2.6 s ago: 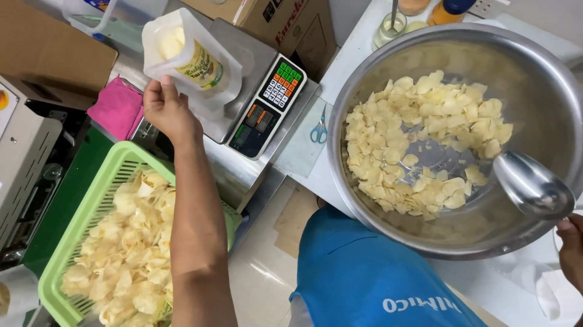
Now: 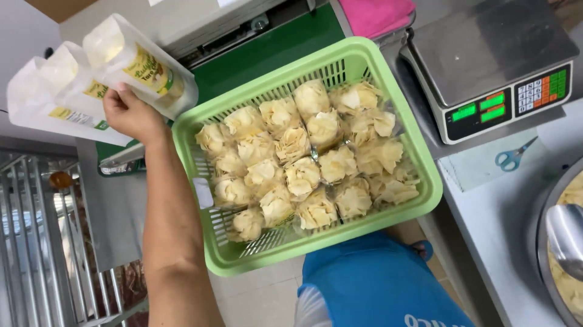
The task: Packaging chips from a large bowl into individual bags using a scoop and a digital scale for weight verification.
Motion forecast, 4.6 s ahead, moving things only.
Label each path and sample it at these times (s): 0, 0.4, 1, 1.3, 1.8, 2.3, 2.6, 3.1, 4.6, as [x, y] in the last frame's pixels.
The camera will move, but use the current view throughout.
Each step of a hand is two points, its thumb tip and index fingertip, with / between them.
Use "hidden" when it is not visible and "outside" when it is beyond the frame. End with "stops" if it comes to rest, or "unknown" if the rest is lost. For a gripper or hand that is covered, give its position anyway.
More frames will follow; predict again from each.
white chip pouch with yellow-green label: [141, 66] [174, 82] hidden hidden hidden hidden hidden hidden hidden
left hand: [118, 89]/[124, 89] [175, 86]/[159, 87] [502, 209]/[510, 202] outside outside outside outside outside outside

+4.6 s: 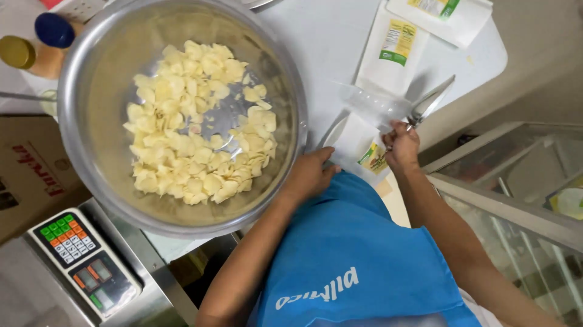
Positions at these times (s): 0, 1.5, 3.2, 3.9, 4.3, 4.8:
white chip pouch with yellow-green label: [362, 151] [318, 219] [232, 260] [225, 243] [155, 274] [121, 306]
metal scoop: [430, 101] [309, 35] [415, 107] [289, 172] [249, 80] [224, 60]
clear plastic funnel tube: [373, 105] [260, 114] [373, 193] [286, 187] [160, 223] [88, 318]
left hand: [335, 170]/[332, 149] [272, 229]/[265, 196] [206, 248]/[217, 235] [204, 217]/[213, 206] [120, 289]/[118, 283] outside
right hand: [393, 120]/[397, 126] [289, 117]/[297, 118] [376, 155]/[384, 173] [303, 179]/[314, 188] [282, 92]/[293, 97] [255, 77]/[252, 69]

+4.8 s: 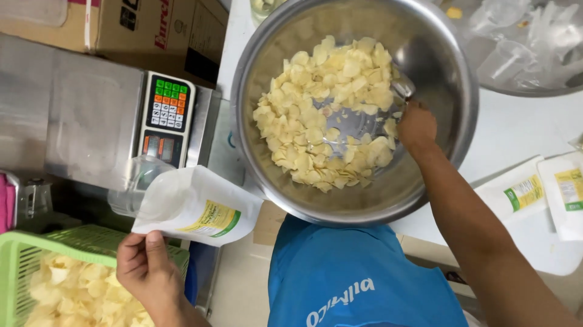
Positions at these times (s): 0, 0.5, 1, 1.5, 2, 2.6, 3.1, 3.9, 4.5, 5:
white chip pouch with yellow-green label: [200, 209] [204, 181] [207, 172] [209, 179] [239, 161] [312, 153] [328, 159] [276, 176] [247, 136] [262, 114]
metal scoop: [399, 84] [313, 134] [325, 144] [328, 168] [334, 170] [454, 130] [420, 129] [386, 160] [350, 156] [330, 175]
clear plastic funnel tube: [148, 187] [165, 161] [172, 144] [183, 153] [230, 131] [325, 134] [341, 143] [268, 152] [241, 106] [267, 84]
left hand: [152, 234]/[146, 233] [147, 208]/[142, 205] [154, 198]/[151, 196] [168, 208]/[165, 204] [197, 183]/[198, 177] [278, 168]/[282, 160] [300, 174]/[305, 165] [246, 203]/[245, 197] [211, 153]/[212, 148] [229, 124]/[231, 119]
right hand: [409, 118]/[409, 109] [350, 143]/[346, 144] [360, 151]/[350, 144] [352, 166]/[352, 166] [359, 175]/[354, 174] [535, 155]/[514, 134] [507, 136]/[494, 119] [417, 160]/[417, 163] [386, 163]/[377, 157] [359, 183]/[354, 182]

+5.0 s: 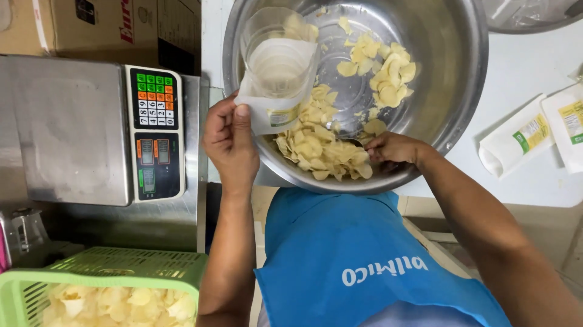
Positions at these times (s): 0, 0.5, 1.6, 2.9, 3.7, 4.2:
white chip pouch with yellow-green label: [276, 89] [305, 70] [340, 79] [268, 95] [323, 91] [332, 91]
metal scoop: [339, 150] [424, 100] [463, 26] [330, 150] [439, 49] outside
clear plastic funnel tube: [278, 53] [319, 45] [361, 59] [263, 57] [341, 68] [353, 71]
left hand: [241, 107]/[243, 101] [269, 92]/[272, 83] [307, 94]/[313, 85] [232, 118]/[234, 114] [286, 114]/[291, 104] [283, 117]/[289, 109]
right hand: [370, 153]/[364, 153] [486, 107]/[475, 97] [560, 5]/[556, 27] [357, 159]/[350, 157] [533, 37]/[512, 29] outside

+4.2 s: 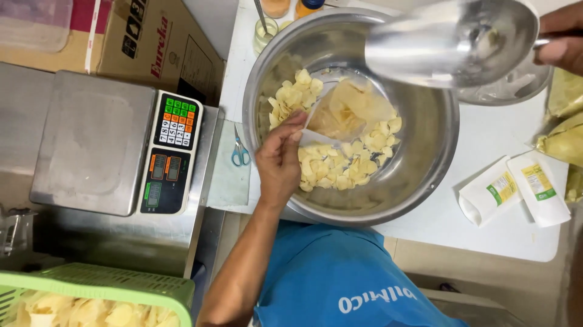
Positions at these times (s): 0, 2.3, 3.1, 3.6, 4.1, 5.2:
white chip pouch with yellow-green label: [341, 116] [240, 148] [235, 155] [240, 138] [246, 144] [316, 133]
metal scoop: [453, 44] hidden [513, 99] [447, 100] [332, 176] [368, 89]
clear plastic funnel tube: [357, 104] [523, 89] [476, 120] stops
left hand: [298, 134]/[304, 127] [208, 160]/[200, 162] [211, 164]/[203, 165] [212, 161]/[206, 173] [209, 165]/[208, 168] [283, 142]/[287, 142]
right hand: [535, 47]/[512, 38] outside/[582, 96] [487, 128]/[496, 139] [448, 132]/[459, 129] [364, 180]/[354, 175] [436, 93]/[429, 70]

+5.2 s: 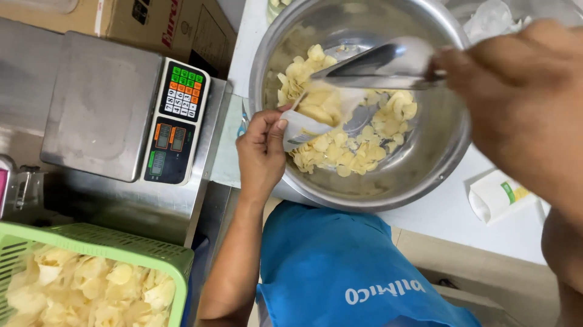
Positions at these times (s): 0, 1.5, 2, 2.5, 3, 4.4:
white chip pouch with yellow-green label: [318, 113] [39, 103] [49, 99] [67, 100] [107, 83] [313, 112]
metal scoop: [375, 67] [394, 139] [381, 144] [336, 159] [342, 155] [356, 17]
left hand: [283, 120]/[287, 121] [10, 133]/outside [12, 132]/outside [13, 126]/[11, 123] [69, 113]/[65, 125] [269, 123]/[274, 111]
right hand: [450, 74]/[444, 48] [425, 157]/[423, 150] [411, 157]/[408, 149] [363, 165]/[354, 158] [372, 166]/[362, 157] [355, 67]/[362, 70]

